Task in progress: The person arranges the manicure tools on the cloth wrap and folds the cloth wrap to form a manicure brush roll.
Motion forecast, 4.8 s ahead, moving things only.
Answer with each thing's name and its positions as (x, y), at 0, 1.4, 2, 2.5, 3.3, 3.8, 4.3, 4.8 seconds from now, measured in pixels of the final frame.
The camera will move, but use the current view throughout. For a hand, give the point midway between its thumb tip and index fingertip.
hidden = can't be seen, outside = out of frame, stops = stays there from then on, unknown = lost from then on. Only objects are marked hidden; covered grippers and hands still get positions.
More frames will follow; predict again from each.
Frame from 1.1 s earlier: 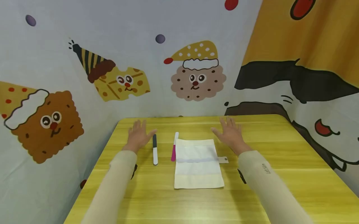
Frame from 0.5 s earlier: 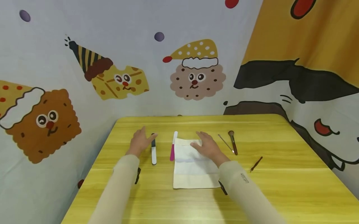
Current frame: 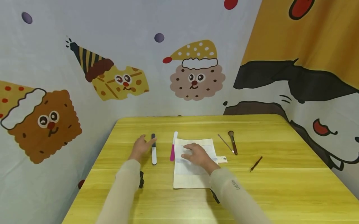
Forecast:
dark gray and white nail file: (154, 149) (153, 149) (153, 149) (156, 140) (181, 135) (185, 140) (185, 141) (184, 147)
left hand: (150, 136) (154, 143) (155, 146) (157, 135) (182, 130) (186, 136) (186, 138) (185, 143)
right hand: (183, 152) (186, 163) (189, 162) stops

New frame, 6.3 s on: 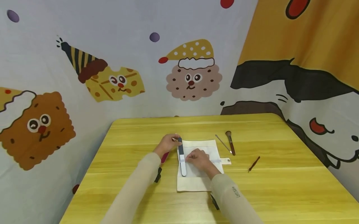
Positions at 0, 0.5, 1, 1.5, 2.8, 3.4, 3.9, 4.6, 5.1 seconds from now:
pink and white nail file: (165, 157) (165, 157) (165, 157) (165, 157) (165, 157) (165, 157) (169, 144) (167, 143) (165, 146)
left hand: (182, 141) (182, 143) (182, 144) (182, 144) (171, 138) (169, 135) (173, 135) (174, 136) (172, 137)
right hand: (187, 160) (187, 160) (186, 177) (187, 180) (195, 156) (194, 162) stops

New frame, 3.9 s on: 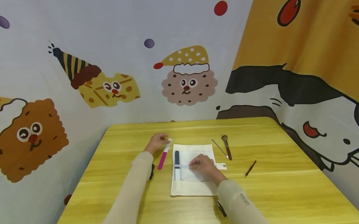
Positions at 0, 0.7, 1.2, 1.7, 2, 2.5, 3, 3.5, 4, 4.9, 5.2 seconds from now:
pink and white nail file: (164, 154) (163, 153) (160, 156) (167, 147) (175, 144) (183, 146) (184, 147) (185, 155) (186, 162) (184, 169) (184, 174)
left hand: (170, 140) (171, 141) (168, 142) (165, 130) (169, 127) (178, 129) (180, 131) (184, 138) (184, 145) (182, 153) (179, 148)
right hand: (191, 167) (191, 166) (192, 166) (192, 167) (192, 166) (192, 166) (192, 166) (192, 166) (191, 166) (187, 164) (187, 161)

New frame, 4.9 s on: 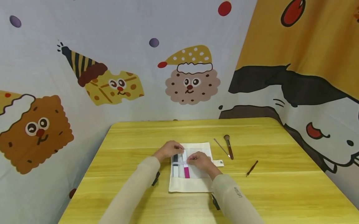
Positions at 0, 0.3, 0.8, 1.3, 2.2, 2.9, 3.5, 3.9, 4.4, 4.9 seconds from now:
fluffy brush with brown handle: (229, 147) (229, 147) (229, 147) (229, 147) (229, 147) (233, 148) (210, 144) (198, 148) (193, 156) (192, 159)
left hand: (184, 151) (182, 146) (187, 152) (192, 162) (192, 166) stops
right hand: (189, 162) (189, 159) (206, 147) (227, 134) (231, 137) (234, 136) (213, 131) (202, 136) (193, 143) (192, 147)

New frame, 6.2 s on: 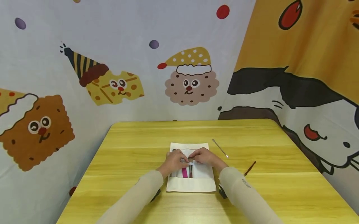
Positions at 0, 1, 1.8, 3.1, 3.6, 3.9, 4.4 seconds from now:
metal cuticle pusher: (220, 148) (220, 148) (214, 143) (212, 144) (200, 150) (198, 151) (197, 155)
right hand: (193, 158) (218, 139) (215, 141) (213, 132) (203, 138) (201, 139) (198, 143)

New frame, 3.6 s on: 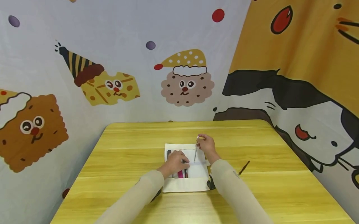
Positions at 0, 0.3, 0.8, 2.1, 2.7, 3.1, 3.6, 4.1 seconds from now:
metal cuticle pusher: (196, 149) (194, 151) (193, 155) (194, 167) stops
right hand: (199, 138) (197, 139) (194, 143) (193, 158) (193, 159) (205, 149) (230, 147) (253, 158)

